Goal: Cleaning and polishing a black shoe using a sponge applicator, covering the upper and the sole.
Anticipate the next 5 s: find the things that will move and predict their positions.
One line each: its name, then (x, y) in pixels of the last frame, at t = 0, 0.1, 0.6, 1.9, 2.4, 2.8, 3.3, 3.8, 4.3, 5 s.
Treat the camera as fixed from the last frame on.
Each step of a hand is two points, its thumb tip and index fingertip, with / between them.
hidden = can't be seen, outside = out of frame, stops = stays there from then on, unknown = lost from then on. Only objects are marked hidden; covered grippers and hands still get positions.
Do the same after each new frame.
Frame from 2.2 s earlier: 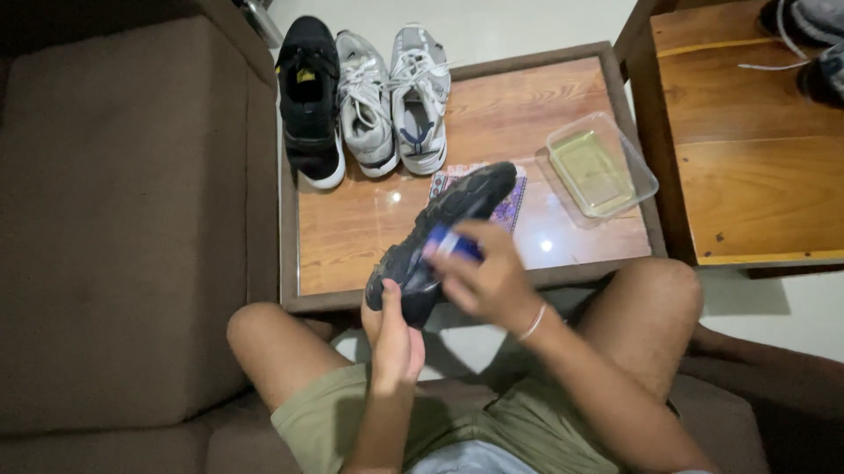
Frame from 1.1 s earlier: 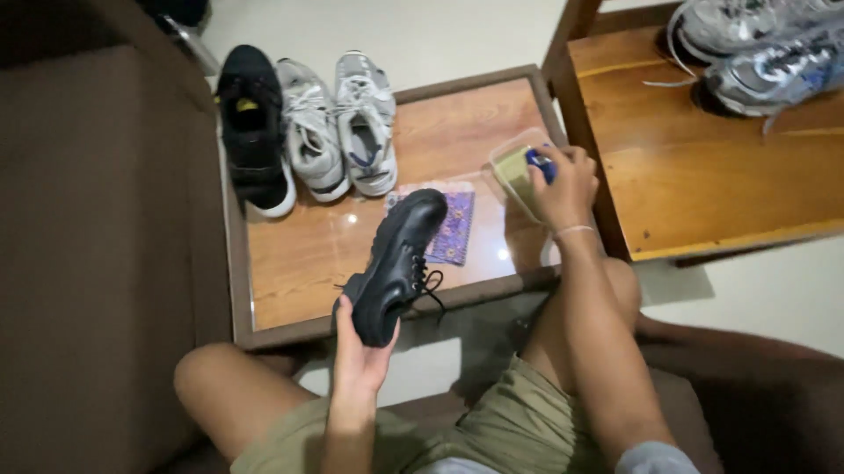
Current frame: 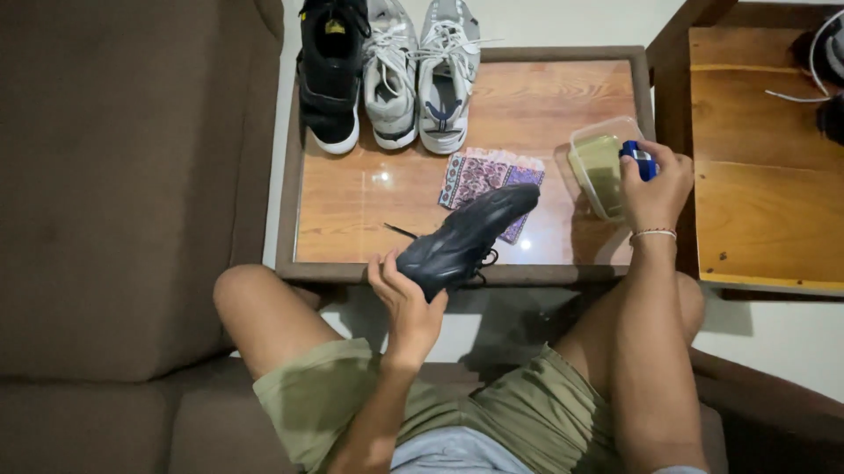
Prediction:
black leather lace-up shoe: (462, 241) (461, 238) (438, 202) (445, 232) (437, 233) (424, 226) (431, 226) (439, 233) (452, 241) (453, 245)
blue sponge applicator: (640, 159) (639, 162) (629, 159) (494, 225) (535, 191) (515, 205) (541, 175) (534, 187) (512, 203) (612, 155)
left hand: (446, 288)/(395, 255) (442, 282)/(397, 254) (431, 256)/(384, 220) (388, 276)/(384, 271) (369, 274)/(365, 267) (353, 262)/(347, 256) (362, 267)/(355, 260) (381, 280)/(377, 274) (411, 298)/(405, 294) (381, 288)/(377, 284)
right hand: (629, 160)/(638, 144) (630, 160)/(639, 144) (618, 159)/(635, 139) (487, 233)/(484, 209) (512, 205)/(515, 181) (491, 224)/(493, 200) (519, 195)/(519, 171) (507, 207)/(509, 182) (501, 214)/(501, 188) (606, 157)/(608, 133)

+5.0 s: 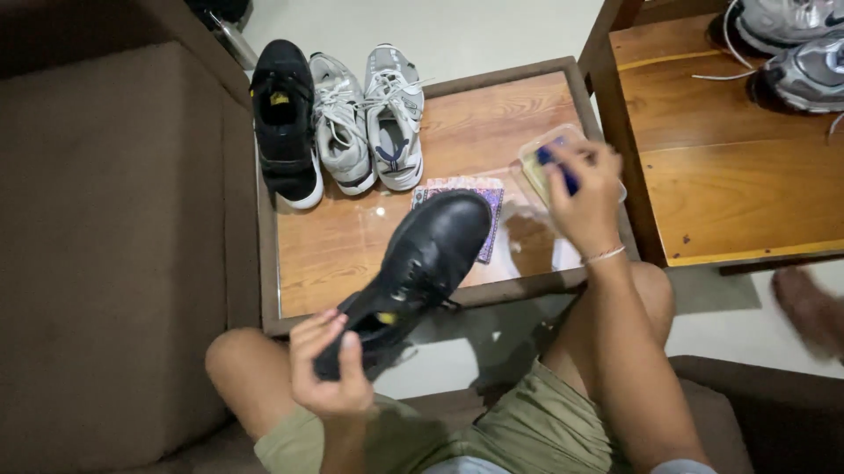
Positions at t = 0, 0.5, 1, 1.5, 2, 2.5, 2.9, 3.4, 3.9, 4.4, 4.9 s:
black leather lace-up shoe: (411, 279) (391, 273) (401, 279) (383, 276) (378, 263) (407, 268) (423, 261) (429, 251) (425, 258) stops
blue sponge applicator: (557, 165) (582, 149) (461, 283) (493, 223) (463, 248) (461, 251) (590, 168) (415, 283) (417, 268) (462, 208) (484, 197)
left hand: (347, 332)/(344, 329) (309, 331)/(304, 321) (324, 334)/(320, 325) (310, 330)/(306, 322) (311, 312)/(314, 299) (360, 281)/(363, 283) (363, 272)/(356, 269) (366, 271)/(377, 280) stops
right hand: (551, 167)/(548, 145) (572, 148)/(577, 127) (453, 288)/(442, 278) (479, 246)/(469, 233) (449, 268)/(442, 253) (460, 259)/(456, 247) (585, 168)/(589, 149) (423, 292)/(403, 281) (422, 279)/(408, 270) (456, 230)/(447, 216) (472, 214)/(467, 200)

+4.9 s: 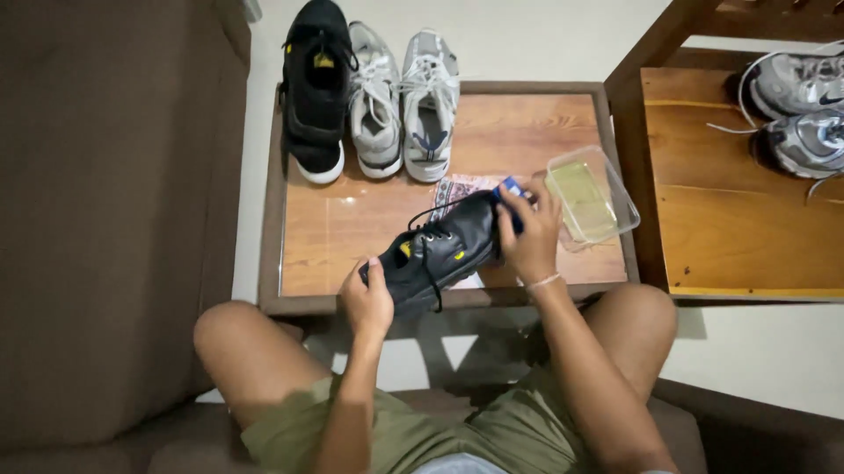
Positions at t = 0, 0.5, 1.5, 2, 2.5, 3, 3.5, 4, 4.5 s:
blue sponge applicator: (513, 196) (487, 226) (454, 244) (504, 213) (505, 217) (597, 172) (596, 180) (504, 193) (483, 220)
right hand: (497, 211)/(496, 196) (475, 244)/(471, 234) (451, 257)/(446, 244) (486, 229)/(487, 214) (487, 230)/(488, 215) (582, 185)/(591, 166) (582, 188)/(592, 169) (486, 211)/(485, 190) (466, 242)/(462, 225)

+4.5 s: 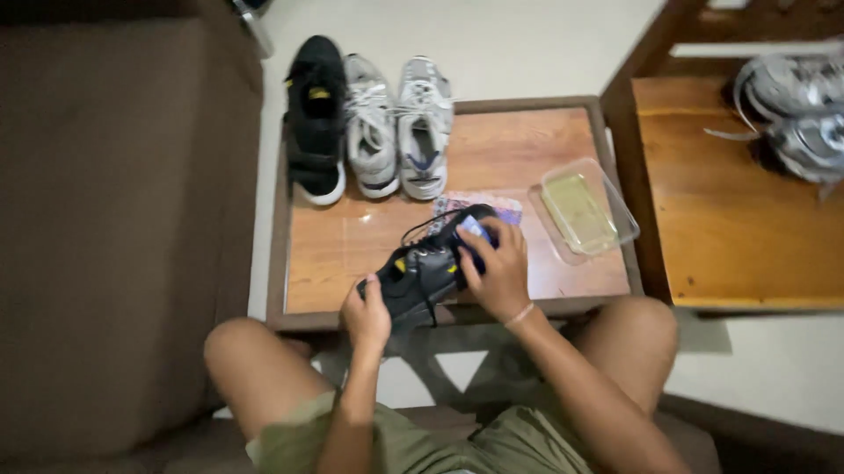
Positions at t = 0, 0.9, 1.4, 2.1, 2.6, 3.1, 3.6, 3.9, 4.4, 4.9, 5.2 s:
black leather lace-up shoe: (427, 269) (431, 262) (434, 256) (429, 263) (435, 259) (436, 259) (437, 250) (432, 256) (434, 257) (440, 258) (435, 247)
blue sponge applicator: (475, 233) (599, 191) (592, 184) (454, 249) (460, 249) (464, 247) (422, 282) (456, 233) (559, 193) (591, 188) (442, 272)
left hand: (370, 277)/(374, 277) (368, 272)/(369, 272) (367, 274)/(365, 272) (375, 274)/(372, 275) (386, 258)/(379, 258) (368, 274)/(343, 248) (380, 281)/(392, 292) stops
right hand: (459, 255)/(453, 238) (589, 199)/(599, 178) (580, 193)/(589, 173) (447, 262)/(443, 242) (452, 259)/(451, 239) (455, 257)/(453, 238) (416, 296)/(408, 283) (444, 253)/(442, 241) (550, 199)/(557, 177) (582, 191)/(590, 170) (445, 285)/(435, 278)

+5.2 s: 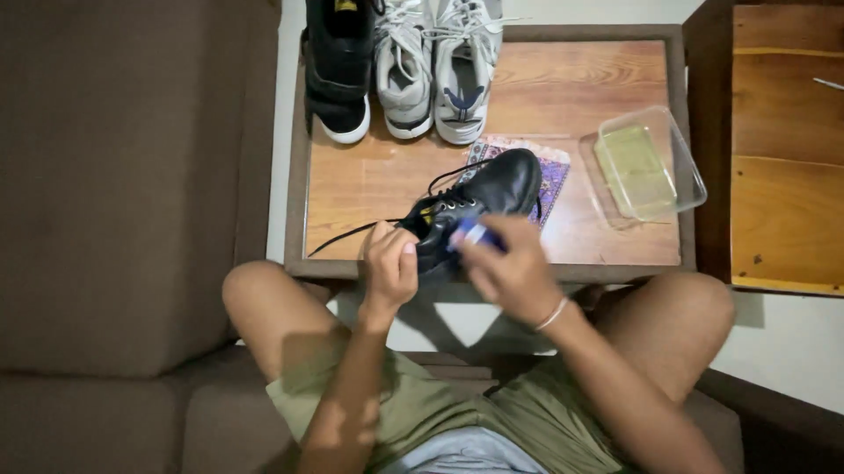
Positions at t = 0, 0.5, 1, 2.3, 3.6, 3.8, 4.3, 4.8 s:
blue sponge applicator: (476, 236) (459, 236) (520, 193) (469, 216) (659, 150) (529, 193) (481, 225) (480, 229)
left hand: (407, 241)/(415, 256) (403, 239)/(414, 250) (418, 250)/(420, 263) (393, 238)/(414, 244) (398, 240)/(416, 239) (390, 241)/(405, 229) (375, 225)/(388, 203) (380, 220)/(400, 209)
right hand: (478, 250)/(468, 241) (459, 246)/(449, 232) (511, 206)/(510, 187) (458, 234)/(454, 217) (642, 158)/(660, 133) (519, 211)/(518, 191) (463, 239)/(459, 220) (465, 246)/(464, 234)

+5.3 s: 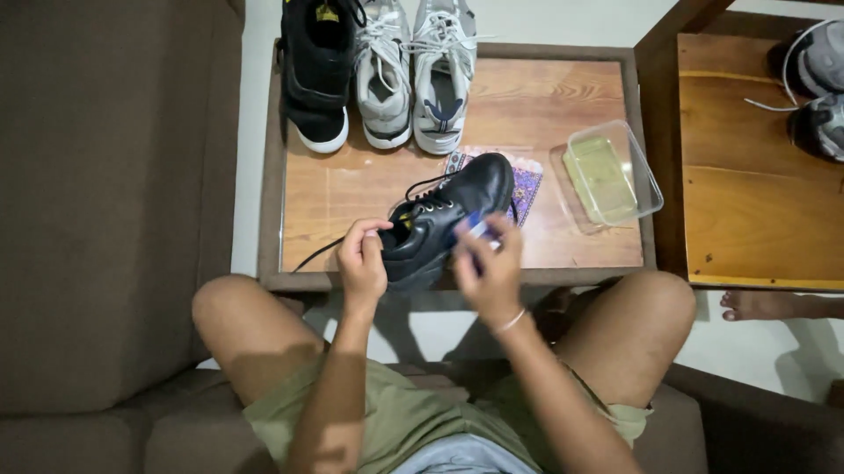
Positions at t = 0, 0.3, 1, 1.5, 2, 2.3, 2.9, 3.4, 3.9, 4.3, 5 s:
black leather lace-up shoe: (446, 220) (447, 219) (445, 216) (447, 219) (449, 222) (447, 223) (446, 222) (456, 229) (469, 229) (469, 230) (460, 251)
blue sponge applicator: (476, 233) (514, 182) (452, 258) (427, 276) (473, 225) (613, 149) (616, 155) (507, 188) (522, 173) (525, 173) (524, 243)
left hand: (372, 230)/(391, 226) (378, 233)/(398, 228) (375, 231)/(394, 225) (374, 231)/(394, 225) (380, 235)/(401, 230) (373, 235)/(393, 230) (377, 240)/(392, 239) (406, 247)/(396, 274) (429, 263)/(412, 285) (431, 263)/(413, 286) (388, 259)/(391, 290)
right hand: (462, 246)/(457, 231) (501, 192)/(506, 171) (433, 270)/(431, 254) (419, 287)/(412, 273) (468, 235)/(464, 216) (593, 162)/(604, 139) (603, 164)/(615, 148) (495, 208)/(490, 188) (510, 187)/(509, 167) (507, 194)/(505, 176) (500, 265)/(498, 242)

